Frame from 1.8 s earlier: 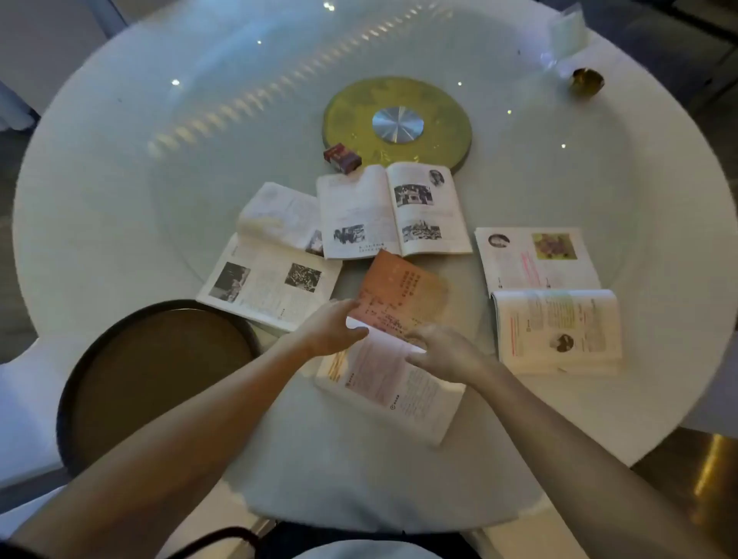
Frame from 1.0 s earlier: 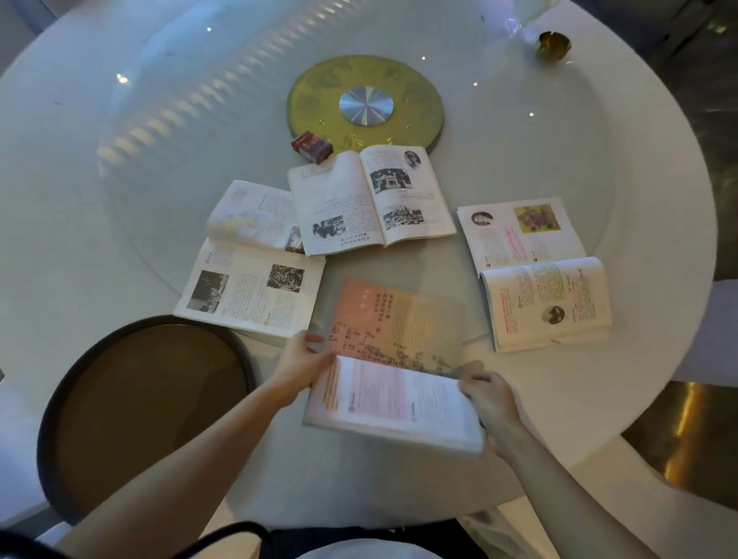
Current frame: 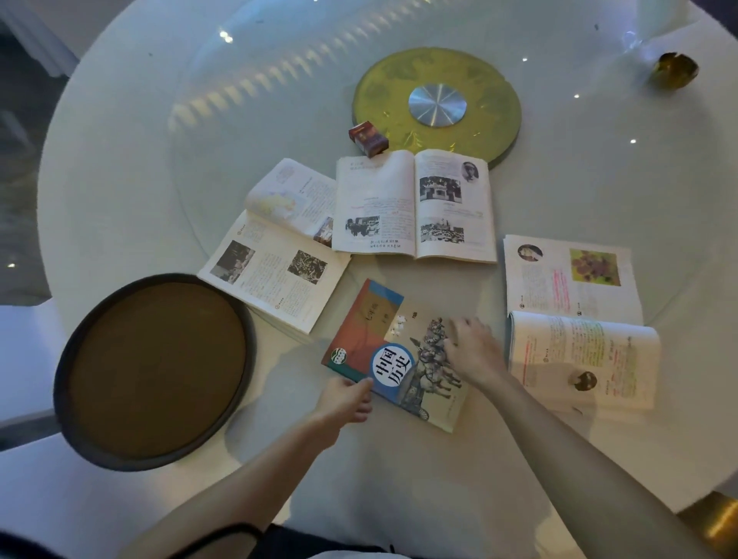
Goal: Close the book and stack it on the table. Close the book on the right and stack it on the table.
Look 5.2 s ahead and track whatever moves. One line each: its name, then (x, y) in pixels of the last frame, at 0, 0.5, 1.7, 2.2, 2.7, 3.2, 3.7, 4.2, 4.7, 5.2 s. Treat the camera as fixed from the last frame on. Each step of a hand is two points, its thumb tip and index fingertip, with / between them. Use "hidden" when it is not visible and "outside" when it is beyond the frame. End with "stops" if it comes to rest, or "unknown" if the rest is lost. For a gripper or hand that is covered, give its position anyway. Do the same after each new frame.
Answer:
Chinese history textbook with horse chariot cover: (399, 356) (400, 353) (368, 343) stops
world history textbook with warship cover: (581, 323) (581, 323) (566, 328) (569, 331) (556, 302) (551, 305) (539, 336) (542, 345) (448, 332) (409, 353)
left hand: (371, 381)/(369, 392) (380, 347)/(367, 334) (515, 354)/(508, 348) (511, 332)/(499, 330) (514, 315)/(515, 326) (529, 333)/(527, 333) (512, 328)/(500, 325) (504, 332)/(499, 322) (400, 329)/(400, 324) (361, 354)/(371, 346)
right hand: (445, 340)/(451, 322) (449, 372)/(456, 380) (639, 389)/(639, 400) (662, 380)/(662, 372) (629, 297)/(617, 301) (586, 292)/(595, 275) (587, 368)/(599, 375) (578, 375)/(573, 365) (485, 352)/(480, 349) (454, 369)/(451, 372)

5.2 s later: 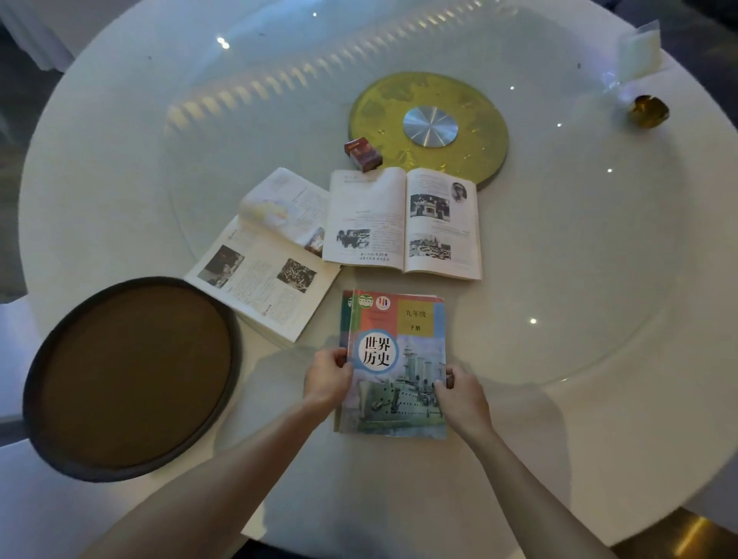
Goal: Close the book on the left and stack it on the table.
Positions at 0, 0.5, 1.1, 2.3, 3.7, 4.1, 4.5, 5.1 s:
world history book with tan cover: (270, 252) (270, 252) (277, 252) (268, 294) (264, 285) (275, 280) (367, 306) (401, 369)
left hand: (350, 365)/(359, 358) (259, 285)/(253, 272) (217, 264)/(204, 261) (188, 300)/(196, 308) (207, 254)/(204, 258) (237, 218)/(239, 217) (316, 246)/(309, 239) (357, 343)/(360, 348)
right hand: (440, 383)/(437, 386) (358, 315)/(363, 311) (305, 301)/(302, 305) (322, 311)/(320, 309) (307, 298)/(324, 298) (310, 276)/(324, 258) (403, 308)/(400, 293) (435, 377)/(430, 370)

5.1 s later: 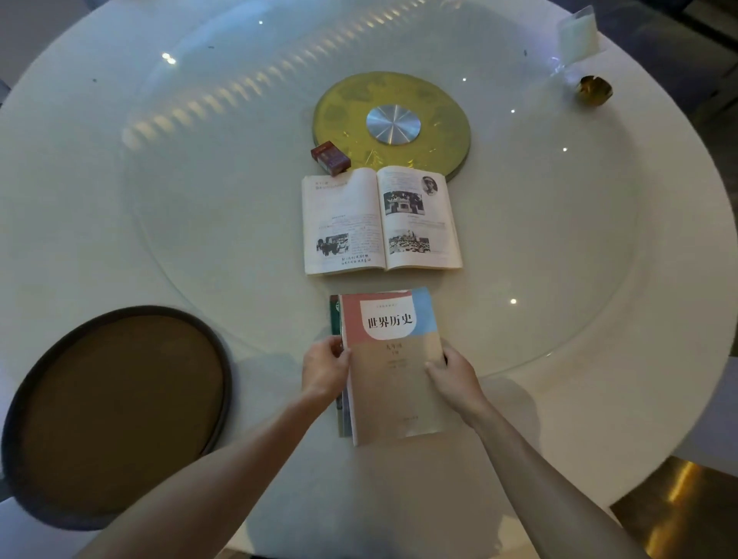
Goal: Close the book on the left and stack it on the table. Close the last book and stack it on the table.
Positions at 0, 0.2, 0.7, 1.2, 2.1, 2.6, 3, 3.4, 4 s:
world history book with tan cover: (395, 365) (389, 365) (376, 357) (373, 355) (371, 367) stops
Chinese history textbook with golden relief cover: (382, 220) (382, 220) (382, 220) (382, 220) (379, 216) (387, 220) (403, 198) (416, 212) (378, 303)
left hand: (349, 346)/(353, 350) (343, 348)/(340, 358) (338, 355)/(344, 344) (330, 316)/(315, 313) (328, 249)/(322, 253) (339, 241)/(328, 227) (395, 239)/(401, 222) (381, 243)/(382, 232) (340, 313)/(339, 309)
right hand: (430, 368)/(425, 361) (435, 363)/(439, 366) (417, 357)/(420, 366) (426, 314)/(430, 323) (436, 242)/(437, 249) (450, 253)/(447, 242) (416, 218)/(407, 218) (421, 231)/(415, 216) (415, 338)/(409, 322)

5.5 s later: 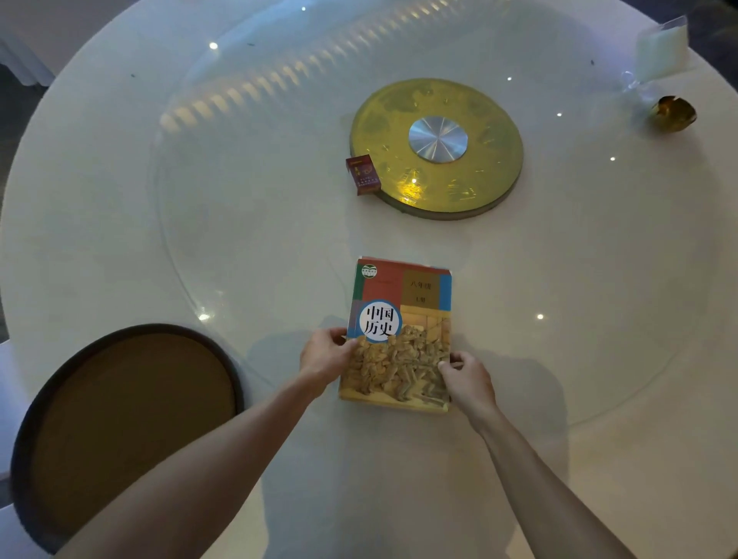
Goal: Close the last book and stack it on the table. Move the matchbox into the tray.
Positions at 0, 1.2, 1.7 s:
small red matchbox: (363, 174) (363, 178) (275, 237)
left hand: (360, 337)/(356, 334) (355, 192)/(358, 188) (269, 253)/(263, 245)
right hand: (444, 364)/(442, 364) (372, 187)/(367, 186) (284, 256)/(293, 248)

